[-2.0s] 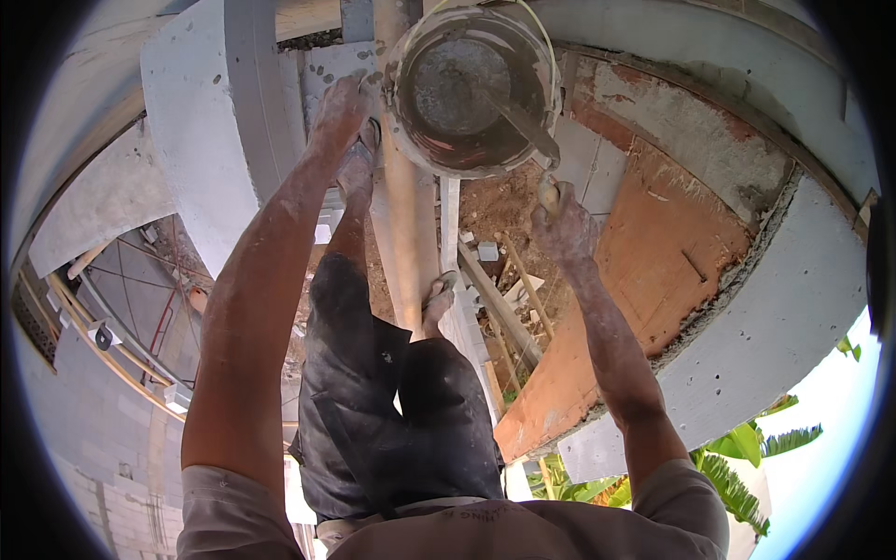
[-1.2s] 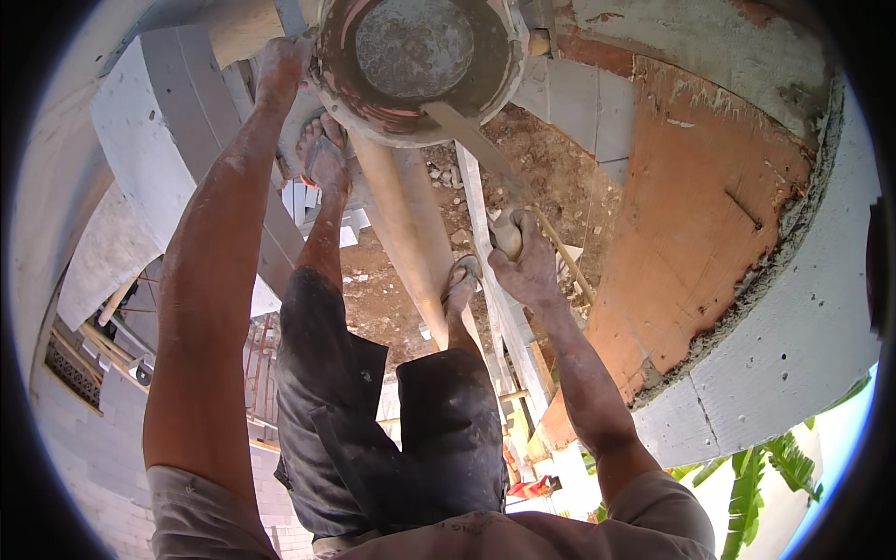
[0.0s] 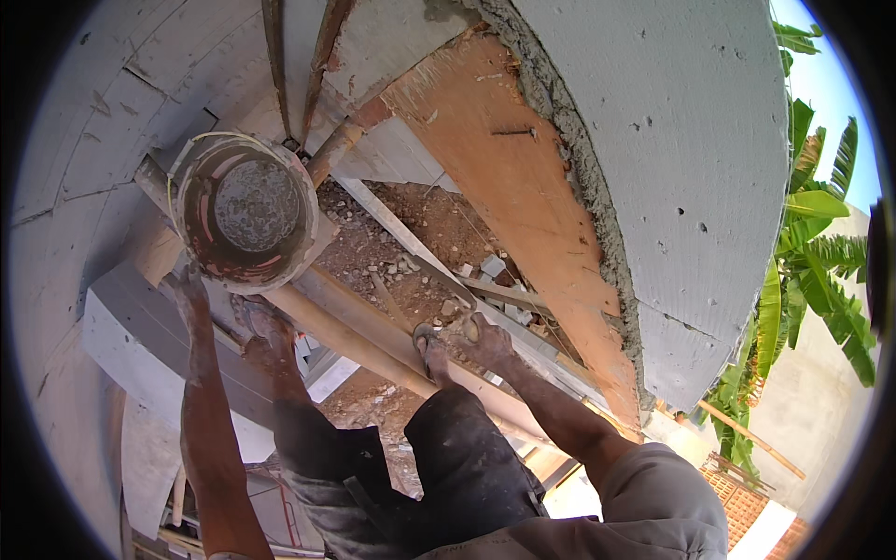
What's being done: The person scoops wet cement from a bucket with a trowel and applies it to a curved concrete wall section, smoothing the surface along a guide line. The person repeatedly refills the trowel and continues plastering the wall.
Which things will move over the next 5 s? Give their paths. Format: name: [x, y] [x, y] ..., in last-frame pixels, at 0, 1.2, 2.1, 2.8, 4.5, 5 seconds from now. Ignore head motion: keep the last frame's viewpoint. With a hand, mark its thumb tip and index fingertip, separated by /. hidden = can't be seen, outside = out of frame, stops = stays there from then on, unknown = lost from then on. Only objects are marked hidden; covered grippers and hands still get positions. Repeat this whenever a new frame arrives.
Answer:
metal cement trowel: [451, 328] [525, 212] [564, 318] [589, 362] [800, 40] hidden
left hand: [194, 271]/[186, 264] [275, 465]/[262, 448] [294, 466]/[277, 447] [479, 426]/[459, 402] [94, 495]/[81, 474] [143, 541]/[141, 531]
right hand: [454, 341]/[472, 317] [536, 280]/[540, 271] [575, 358]/[578, 344] [599, 390]/[598, 383] unknown

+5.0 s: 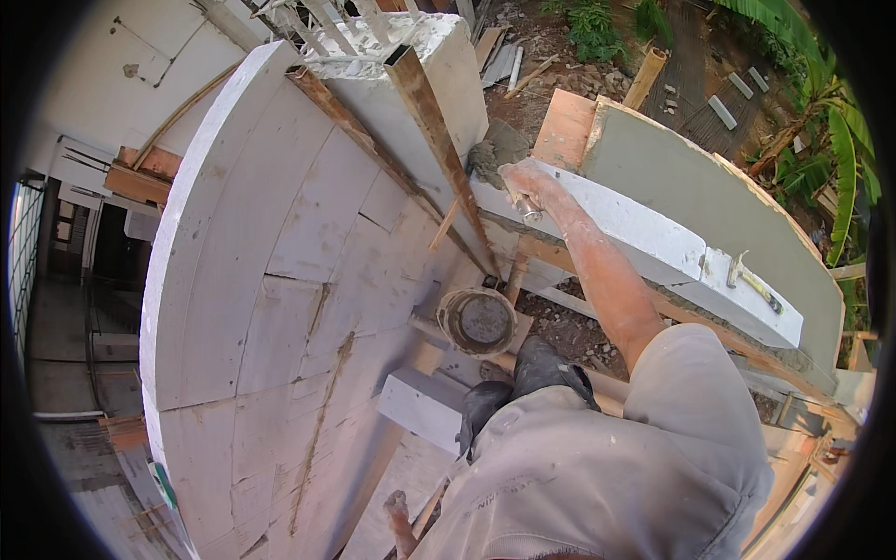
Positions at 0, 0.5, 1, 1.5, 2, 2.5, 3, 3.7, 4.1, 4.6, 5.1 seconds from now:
metal cement trowel: [510, 151] [531, 173] [487, 181] [477, 165] [498, 162] [490, 166] [501, 176] [499, 168] [498, 176] [503, 175] [554, 191]
left hand: [399, 493]/[399, 492] [404, 486]/[399, 482] [393, 487]/[390, 484] [420, 506]/[417, 503] [405, 491]/[401, 488] [411, 492]/[408, 488] [426, 494]/[420, 492] [434, 499]/[432, 496] [436, 499]/[432, 498] [435, 493]/[431, 491] [440, 501]/[436, 498]
right hand: [500, 178]/[503, 185] [515, 200]/[510, 205] [453, 195]/[453, 200] [445, 186]/[448, 190] [469, 179]/[465, 186] [472, 176]/[465, 184] [486, 195]/[475, 203] [483, 180]/[477, 194] [502, 187]/[501, 202] [511, 187]/[507, 202] [540, 217]/[532, 226]

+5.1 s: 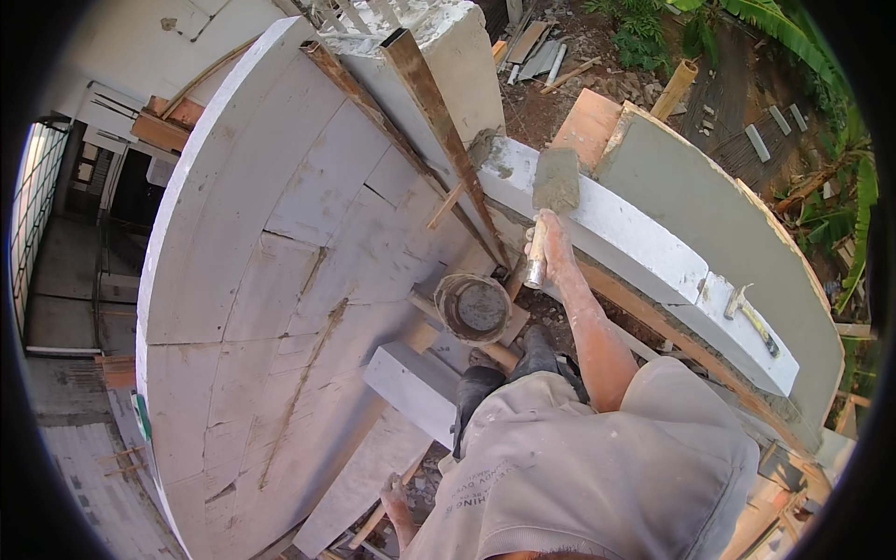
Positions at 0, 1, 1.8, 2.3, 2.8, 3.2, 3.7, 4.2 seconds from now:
metal cement trowel: [554, 188] [504, 160] [524, 192] [511, 159] [528, 141] [532, 133] [572, 68] [516, 145]
left hand: [400, 479]/[398, 476] [417, 494]/[418, 492] [429, 497]/[428, 495] [424, 478]/[419, 473] [450, 491]/[449, 487] [442, 499]/[440, 497] [445, 497]/[444, 493] [427, 495]/[426, 490]
right hand: [536, 212]/[528, 219] [499, 174]/[492, 188] [544, 197]/[540, 214] [527, 174]/[530, 191] [545, 153]/[554, 166] [551, 146]/[565, 153] [571, 125]/[583, 129] [548, 155]/[561, 152]

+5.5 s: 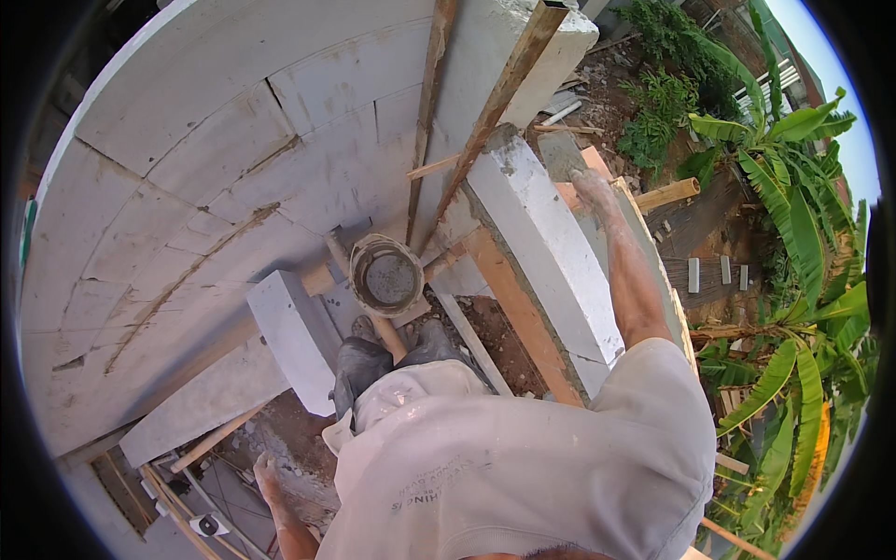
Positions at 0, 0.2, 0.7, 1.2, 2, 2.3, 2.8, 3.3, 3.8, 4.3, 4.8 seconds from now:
metal cement trowel: [564, 160] [537, 152] [537, 155] [531, 149] [521, 164] [535, 155] [518, 157] [541, 147] [529, 164] [572, 171] [558, 157]
left hand: [268, 461]/[267, 456] [266, 456]/[265, 452] [261, 460]/[263, 457] [261, 480]/[266, 485] [239, 448]/[238, 445] [224, 431]/[219, 427] [227, 437]/[223, 433] [238, 448]/[238, 445] [228, 435]/[226, 432] [218, 406]/[215, 401] [289, 439]/[288, 442]
right hand: [572, 168]/[575, 177] [557, 172]/[563, 183] [554, 170]/[560, 178] [552, 171]/[557, 178] [544, 179]/[553, 190] [550, 169]/[558, 176] [533, 175]/[540, 186] [556, 165]/[561, 170] [555, 178]/[564, 181] [583, 198]/[593, 199] [565, 215]/[579, 208]

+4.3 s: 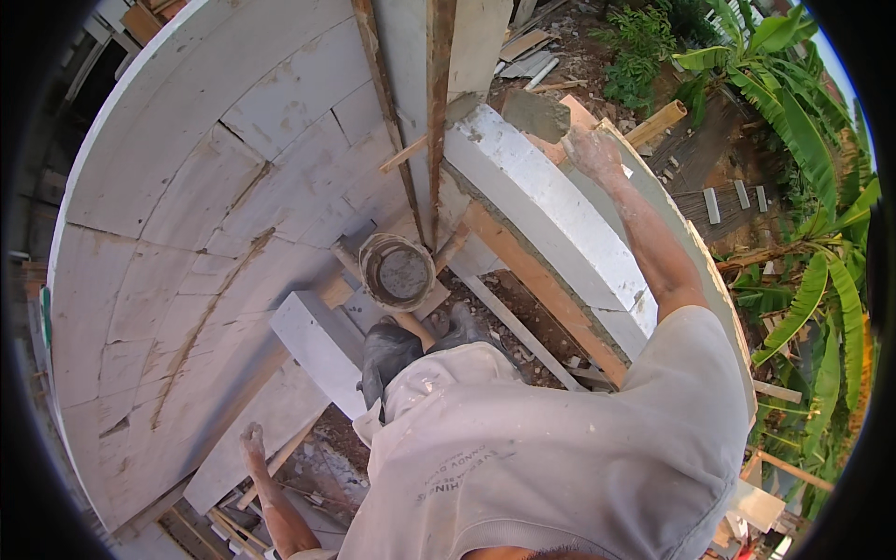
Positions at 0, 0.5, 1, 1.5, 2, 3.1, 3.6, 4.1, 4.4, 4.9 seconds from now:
metal cement trowel: [542, 119] [516, 107] [481, 314] [456, 281] [517, 343] [420, 434] [539, 437] [626, 422] [638, 420] [634, 402]
left hand: [257, 432]/[254, 427] [328, 448]/[328, 451] [362, 420]/[372, 418] [361, 360]/[356, 346] [312, 292]/[305, 293] [510, 227]/[513, 225] [581, 216]/[599, 203] [573, 216]/[588, 203] stops
right hand: [560, 143]/[572, 142] [540, 164]/[553, 154] [491, 315]/[497, 312] [468, 329]/[468, 320] [496, 356]/[495, 364] [409, 431]/[403, 430] [525, 438]/[507, 438] [614, 412]/[610, 411] [634, 404]/[629, 396] [623, 386]/[615, 385]

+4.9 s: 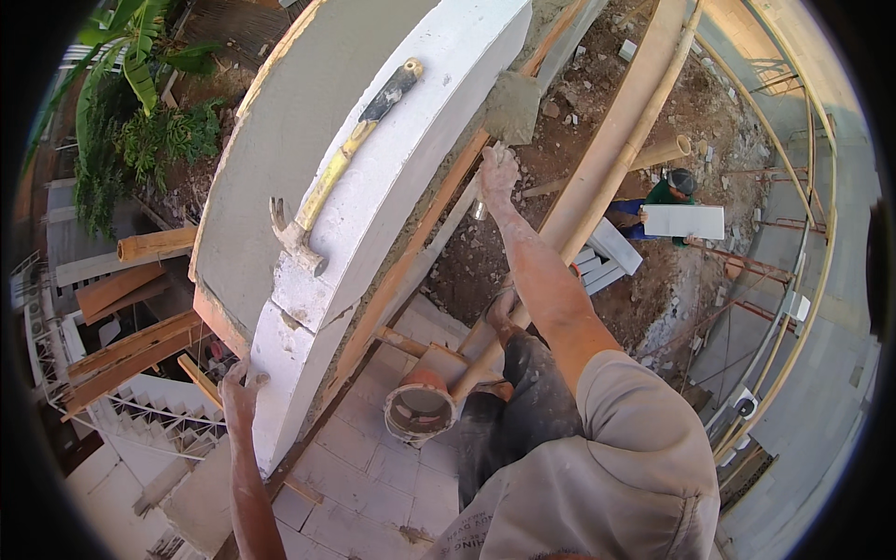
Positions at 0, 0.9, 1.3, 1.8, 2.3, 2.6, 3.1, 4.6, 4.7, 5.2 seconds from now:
metal cement trowel: [510, 118] [462, 214] [428, 234] [392, 307] [594, 151] [640, 46] [588, 194] [541, 12] [542, 5] outside
left hand: [266, 384]/[248, 357] [269, 380]/[248, 354] [271, 373]/[250, 349] [270, 371]/[249, 349] [366, 133]/[369, 99] [377, 111]/[374, 87] [382, 120]/[370, 92] [367, 147]/[359, 119] [367, 147]/[357, 119] [382, 151]/[359, 121]
right hand: [484, 150]/[486, 159] [436, 248]/[435, 255] [410, 271]/[410, 276] [389, 340]/[387, 348] [578, 178]/[571, 178] [572, 44]/[581, 49] [576, 226]/[577, 232] [582, 57]/[562, 33] [583, 48]/[564, 25] [588, 34]/[568, 18]

